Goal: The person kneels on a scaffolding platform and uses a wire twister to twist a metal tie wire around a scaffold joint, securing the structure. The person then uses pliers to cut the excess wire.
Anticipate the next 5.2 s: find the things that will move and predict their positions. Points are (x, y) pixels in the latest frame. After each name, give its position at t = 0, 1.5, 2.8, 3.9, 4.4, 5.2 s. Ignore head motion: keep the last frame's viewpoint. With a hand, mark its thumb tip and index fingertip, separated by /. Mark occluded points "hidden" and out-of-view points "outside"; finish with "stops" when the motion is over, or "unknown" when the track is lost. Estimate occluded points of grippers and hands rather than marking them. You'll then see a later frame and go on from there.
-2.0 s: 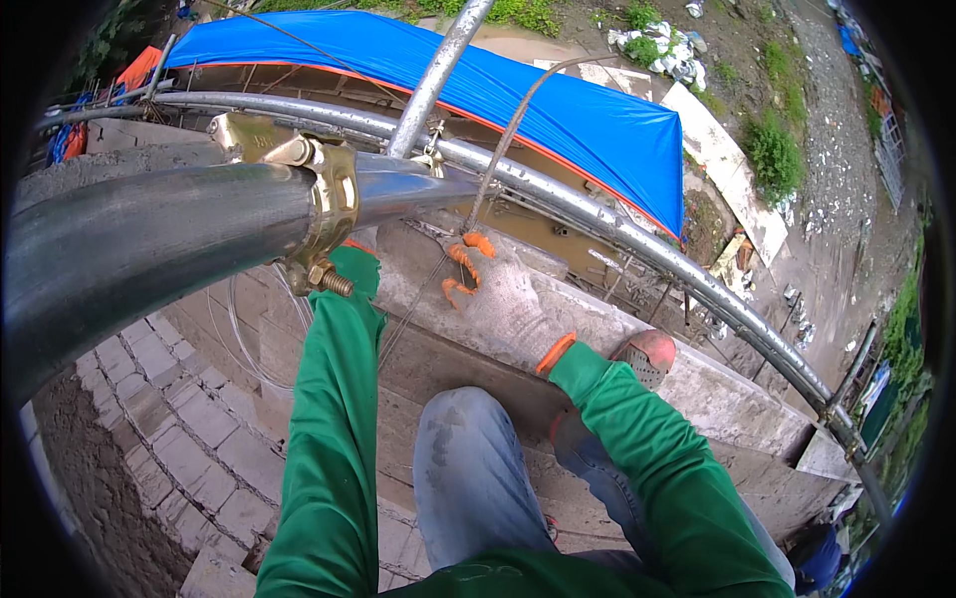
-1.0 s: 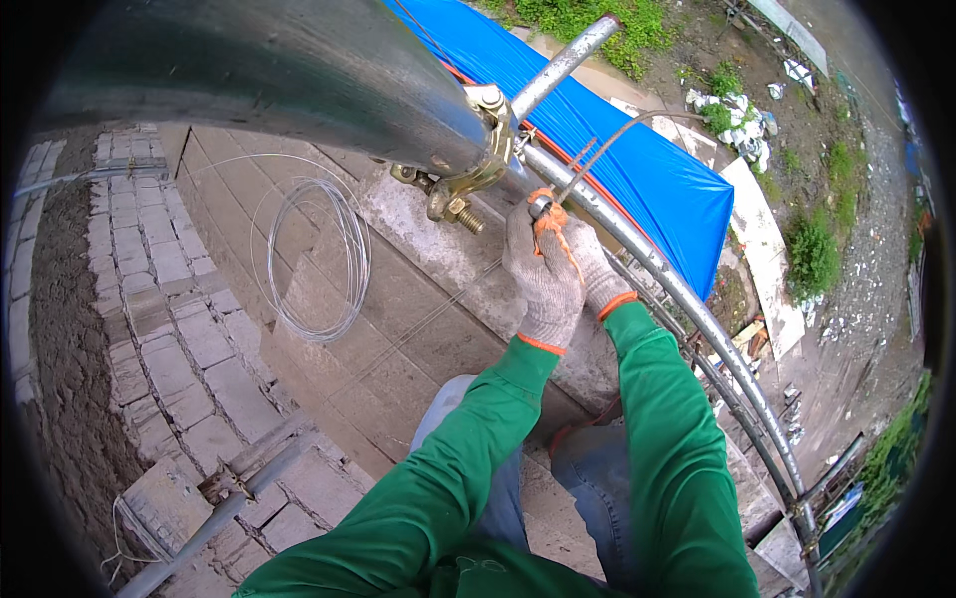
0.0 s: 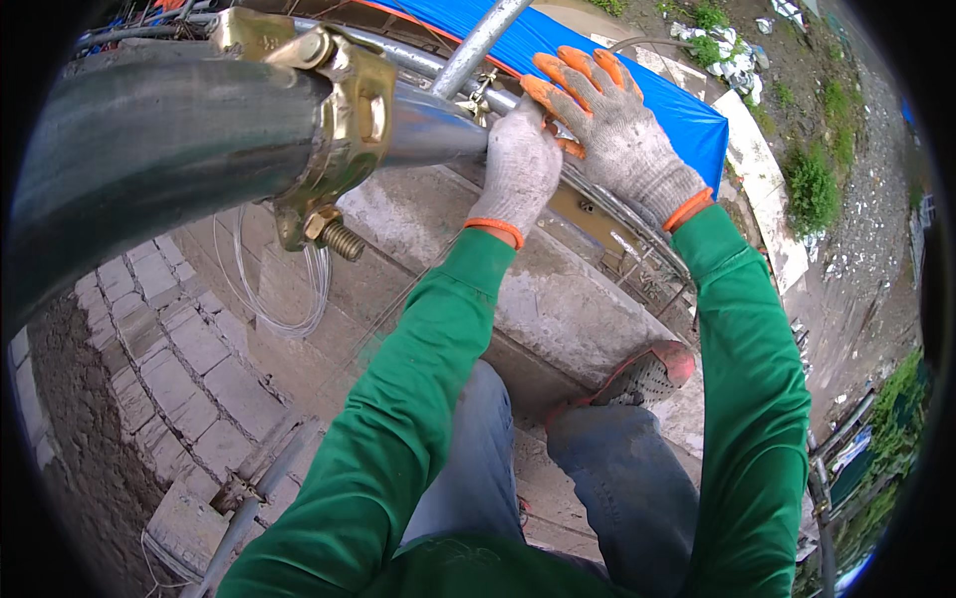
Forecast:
metal open-end wrench: hidden (541, 202) (462, 220) (411, 271) (652, 249) (571, 203)
left hand: (543, 123)/(541, 108) (492, 195)/(489, 191) (475, 192)/(476, 171) (417, 238)/(426, 217) (528, 232)/(526, 181) (464, 275)/(433, 225)
right hand: (556, 136)/(535, 83) (568, 218)/(591, 223) (432, 236)/(404, 236) (429, 311)/(422, 310) (626, 263)/(614, 260) (578, 249)/(585, 233)

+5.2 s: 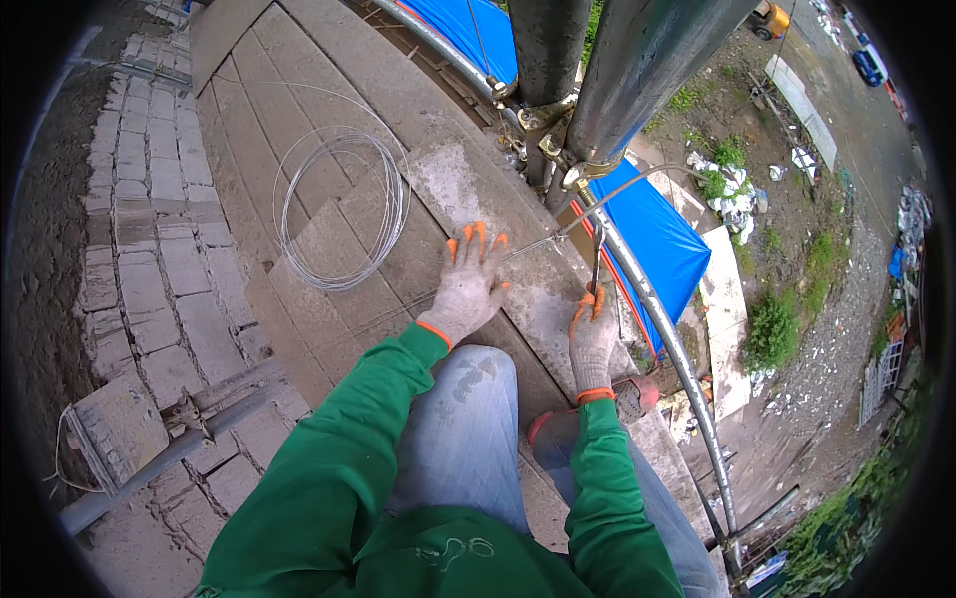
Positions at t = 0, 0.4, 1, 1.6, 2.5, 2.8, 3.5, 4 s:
metal open-end wrench: (596, 262) (602, 250) (624, 233) (613, 329) (466, 282) (446, 261) (428, 271) (361, 276)
doubled strand of tie wire: (515, 251) (515, 251) (515, 251) (515, 251) (348, 333) (313, 350) (390, 314) (345, 331)
left hand: (504, 287)/(500, 238) (447, 333)/(410, 294) (449, 333)/(416, 295) (445, 327)/(418, 291) (421, 312)/(410, 303) (355, 336)/(343, 323) (412, 305)/(404, 300) (354, 279)/(384, 264)
right hand: (592, 295)/(597, 287) (598, 282)/(609, 259) (618, 266)/(621, 262) (625, 355)/(625, 359) (491, 290)/(490, 289) (470, 264)/(471, 260) (445, 256)/(441, 247) (376, 285)/(371, 273)

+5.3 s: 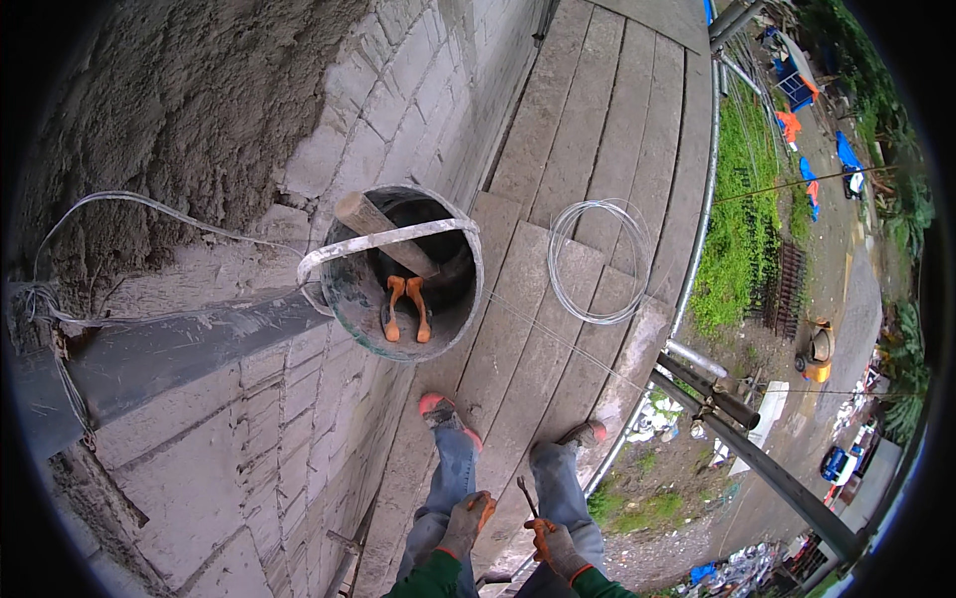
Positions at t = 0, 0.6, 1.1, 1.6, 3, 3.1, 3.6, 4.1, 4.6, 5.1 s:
metal open-end wrench: (529, 501) (527, 489) (547, 491) (540, 495) (554, 464) (555, 433) (512, 368) (446, 268) (379, 226) hidden
steel nail: hidden hidden hidden hidden hidden hidden hidden (490, 462) (567, 406) (607, 372)
left hand: (485, 498)/(489, 495) (416, 270)/(424, 250) (373, 255)/(373, 241) (382, 239)/(378, 227) (393, 329)/(401, 288) (395, 372)/(379, 324) (426, 472)/(421, 426) (434, 456)/(451, 437) (569, 413)/(591, 410) (592, 365)/(597, 355)
right hand: (531, 525)/(522, 527) (533, 515)/(521, 517) (541, 518)/(528, 520) (533, 517)/(523, 521) (558, 497)/(556, 487) (567, 473)/(569, 454) (438, 320)/(428, 296) (466, 383)/(463, 336) (619, 421)/(615, 412) (615, 361)/(619, 355)

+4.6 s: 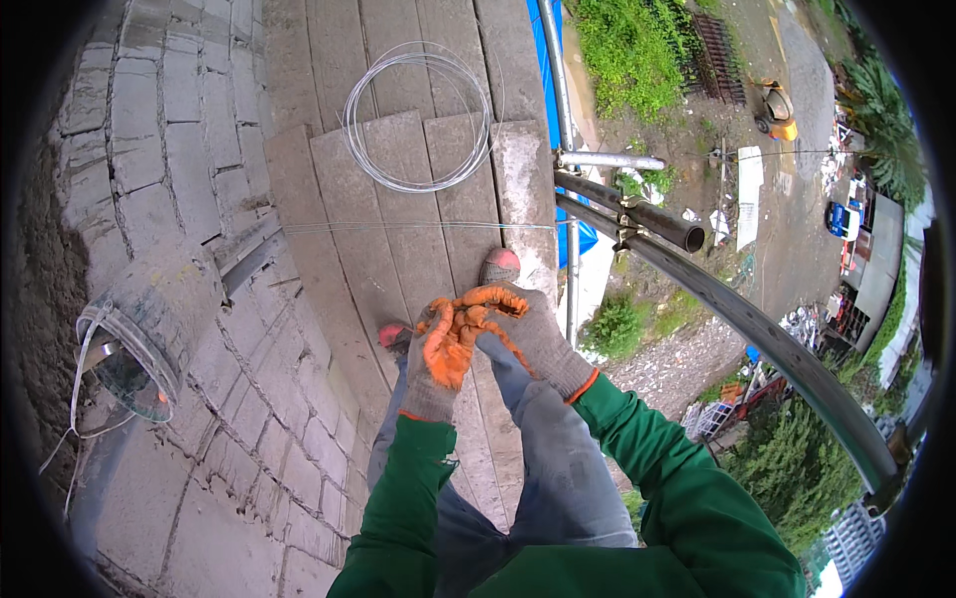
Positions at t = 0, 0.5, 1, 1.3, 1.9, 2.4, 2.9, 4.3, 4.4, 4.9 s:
steel nail: (445, 302) (499, 225) (500, 227) (498, 228) (495, 229) (492, 230) (488, 225) hidden hidden hidden
doubled strand of tie wire: (433, 224) (422, 224) (491, 226) (487, 225) (483, 218) (492, 222) (489, 221) (437, 224) stops
left hand: (431, 320)/(456, 303) (476, 227)/(476, 214) (484, 226)/(480, 220) (480, 223)/(475, 215) (480, 224)/(470, 213) (483, 222)/(469, 220) (482, 225)/(486, 216) (481, 226)/(480, 217) (481, 226)/(480, 216) (486, 224)/(488, 211)
right hand: (477, 314)/(468, 303) (501, 209)/(504, 199) (501, 222)/(505, 215) (503, 235)/(506, 229) (511, 247)/(513, 238) (487, 240)/(486, 237) (489, 240)/(487, 237) (492, 210)/(495, 202) (490, 213)/(492, 204) (493, 216)/(499, 209)

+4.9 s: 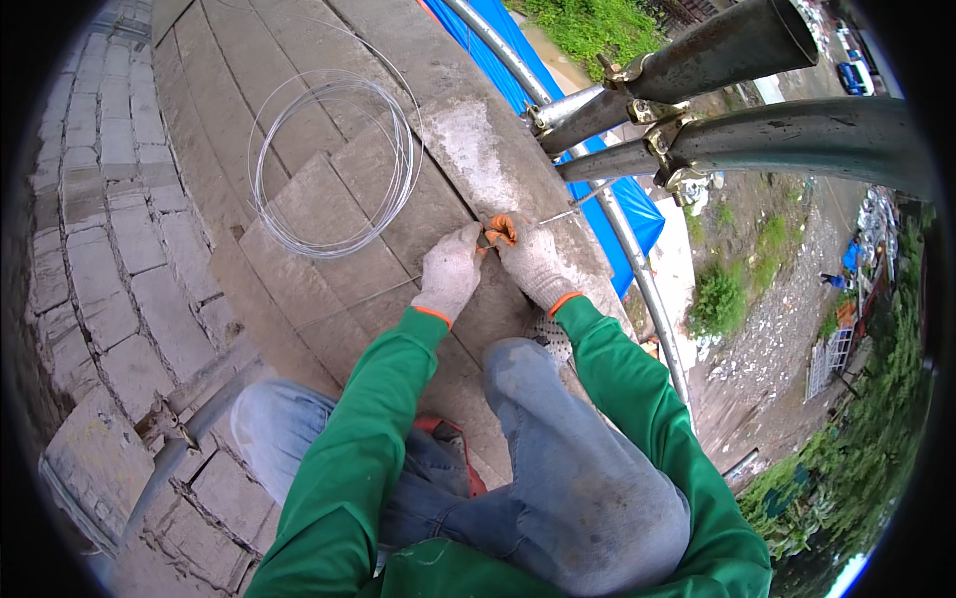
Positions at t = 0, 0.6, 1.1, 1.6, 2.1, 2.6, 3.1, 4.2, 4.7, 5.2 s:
doubled strand of tie wire: (414, 280) (493, 246) (495, 241) (484, 245) (422, 278) (417, 278) (489, 243) stops
right hand: (488, 237)/(496, 226) (525, 245)/(530, 243) (514, 270)/(511, 259) (500, 249)/(503, 244) (472, 224)/(486, 218) (464, 223)/(479, 216) (518, 267)/(518, 263) (510, 270)/(509, 258) (512, 270)/(510, 259) (496, 263)/(501, 258)

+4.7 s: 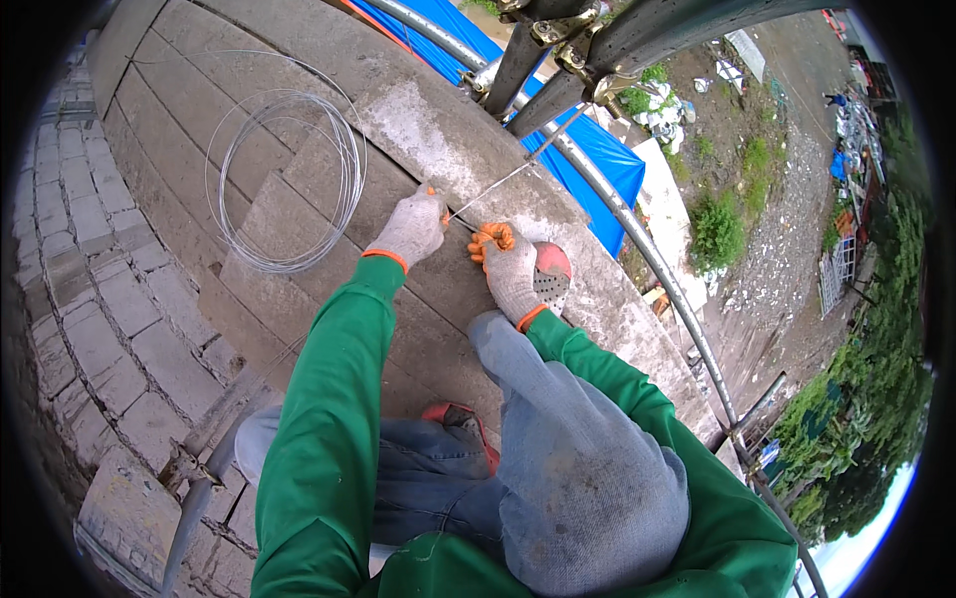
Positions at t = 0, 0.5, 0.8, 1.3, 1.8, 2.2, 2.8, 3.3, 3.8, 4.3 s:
doubled strand of tie wire: (453, 215) (453, 215) (384, 268) (392, 274) (388, 274) (386, 277) (446, 226) (445, 232) (449, 228) (453, 224)
left hand: (438, 224)/(434, 216) (442, 224)/(438, 217) (443, 229)/(436, 216) (456, 228)/(432, 201) (453, 229)/(433, 192) (442, 209)/(441, 202) (444, 213)/(441, 203) (445, 234)/(434, 202) (446, 236)/(440, 202) (452, 238)/(450, 209)
right hand: (483, 239)/(479, 229) (465, 235)/(470, 229) (444, 225)/(450, 216) (437, 199)/(448, 190) (451, 208)/(444, 200) (456, 215)/(454, 200) (459, 232)/(472, 223) (462, 236)/(473, 230) (462, 239)/(473, 232) (476, 242)/(486, 237)

